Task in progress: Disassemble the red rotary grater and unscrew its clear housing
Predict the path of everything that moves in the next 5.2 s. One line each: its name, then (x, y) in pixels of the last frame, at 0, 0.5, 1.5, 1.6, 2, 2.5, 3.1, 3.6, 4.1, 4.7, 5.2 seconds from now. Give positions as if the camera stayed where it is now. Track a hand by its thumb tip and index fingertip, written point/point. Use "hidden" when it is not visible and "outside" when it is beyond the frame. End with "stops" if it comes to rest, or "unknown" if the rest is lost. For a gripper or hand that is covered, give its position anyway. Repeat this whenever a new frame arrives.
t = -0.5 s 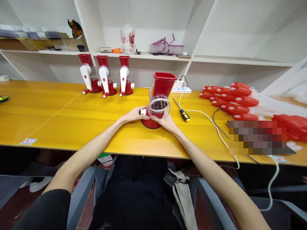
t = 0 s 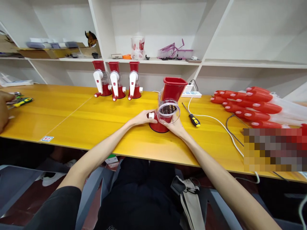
red food pusher: (173, 88) (174, 89) (173, 89) (173, 89) (173, 88) (174, 88) (180, 89) (176, 88) stops
left hand: (158, 122)/(160, 115) (158, 122)/(159, 116) (158, 122)/(159, 115) (156, 120)/(157, 115) (154, 116)/(150, 118) (156, 115)/(148, 123) (157, 117)/(149, 121) (157, 115)/(149, 124) (158, 118)/(148, 122) (158, 116)/(150, 123) (158, 117)/(151, 122)

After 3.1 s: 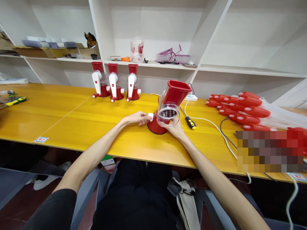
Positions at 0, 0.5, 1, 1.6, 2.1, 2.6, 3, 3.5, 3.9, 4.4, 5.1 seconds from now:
red food pusher: (177, 92) (173, 92) (173, 92) (174, 91) (174, 91) (174, 91) (174, 91) (174, 91) (174, 90) (173, 89) (170, 91)
metal grating drum: (168, 113) (168, 111) (167, 111) (168, 111) (168, 111) (168, 111) (168, 111) (168, 111) (170, 109) (169, 106) (165, 111)
left hand: (154, 119)/(147, 123) (155, 117)/(147, 125) (155, 120)/(146, 124) (155, 118)/(148, 125) (156, 119)/(149, 124) (155, 120)/(147, 124) (155, 120)/(148, 123) (154, 118)/(149, 124) (155, 117)/(150, 119) (156, 118)/(147, 121) (153, 115)/(148, 114)

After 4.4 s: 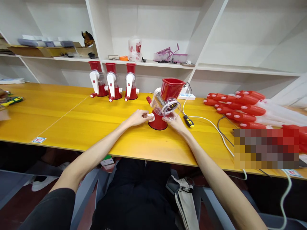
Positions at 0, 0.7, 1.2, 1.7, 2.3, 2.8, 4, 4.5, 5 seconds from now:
red grater base with clear housing: (163, 112) (160, 115) (159, 115) (159, 110) (160, 110) (159, 111) (163, 106) (166, 105) (168, 107)
red food pusher: (171, 88) (168, 90) (169, 90) (169, 45) (137, 114) (136, 115) (137, 111) (139, 109) (134, 109)
metal grating drum: (167, 105) (163, 110) (161, 111) (160, 104) (161, 105) (161, 105) (165, 99) (169, 98) (171, 100)
left hand: (154, 117)/(146, 120) (151, 114)/(146, 113) (177, 85)/(169, 80) (167, 38)/(164, 39) (140, 113)/(138, 109) (138, 110)/(138, 105) (142, 115)/(140, 106) (146, 109)/(146, 103) (134, 110)/(135, 104)
right hand: (163, 114)/(161, 111) (160, 117)/(160, 110) (159, 116)/(159, 110) (159, 115)/(159, 110) (159, 116)/(159, 111) (159, 116)/(160, 111) (163, 113)/(163, 109) (166, 110)/(165, 107) (170, 108)/(167, 106)

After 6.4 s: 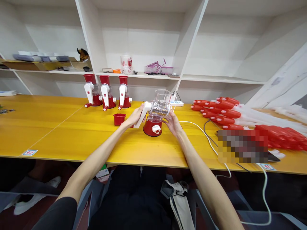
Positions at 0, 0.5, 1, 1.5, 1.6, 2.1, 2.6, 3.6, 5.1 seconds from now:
red grater base with clear housing: (156, 117) (155, 118) (156, 118) (157, 117) (157, 118) (161, 117) stops
white crank handle with red grip: (142, 115) (141, 120) (140, 119) (139, 118) (138, 118) (137, 117) (135, 117) (131, 125) (134, 127)
metal grating drum: (160, 109) (159, 110) (159, 110) (159, 109) (158, 109) (163, 109) (165, 108) hidden (168, 120)
left hand: (144, 102)/(146, 115) (143, 110)/(145, 122) (143, 110)/(143, 122) (142, 112)/(141, 122) (141, 112)/(141, 122) (141, 111)/(140, 121) (142, 112)/(139, 117) (160, 123)/(151, 110) (137, 127)/(132, 127)
right hand: (167, 111)/(163, 110) (167, 112)/(161, 112) (168, 111)/(162, 111) (167, 111)/(161, 111) (167, 111)/(161, 111) (172, 109)/(165, 108) (175, 108)/(168, 108) unknown

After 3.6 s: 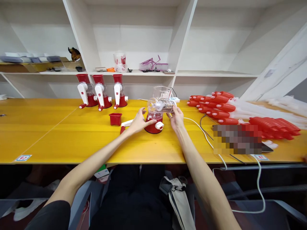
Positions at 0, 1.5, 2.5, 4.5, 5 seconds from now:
white crank handle with red grip: (127, 124) (130, 126) (156, 130) (156, 122) (153, 128)
left hand: (156, 121)/(146, 108) (133, 126)/(128, 126) (154, 146)/(153, 131) (146, 131)/(143, 131) (142, 131)/(140, 127)

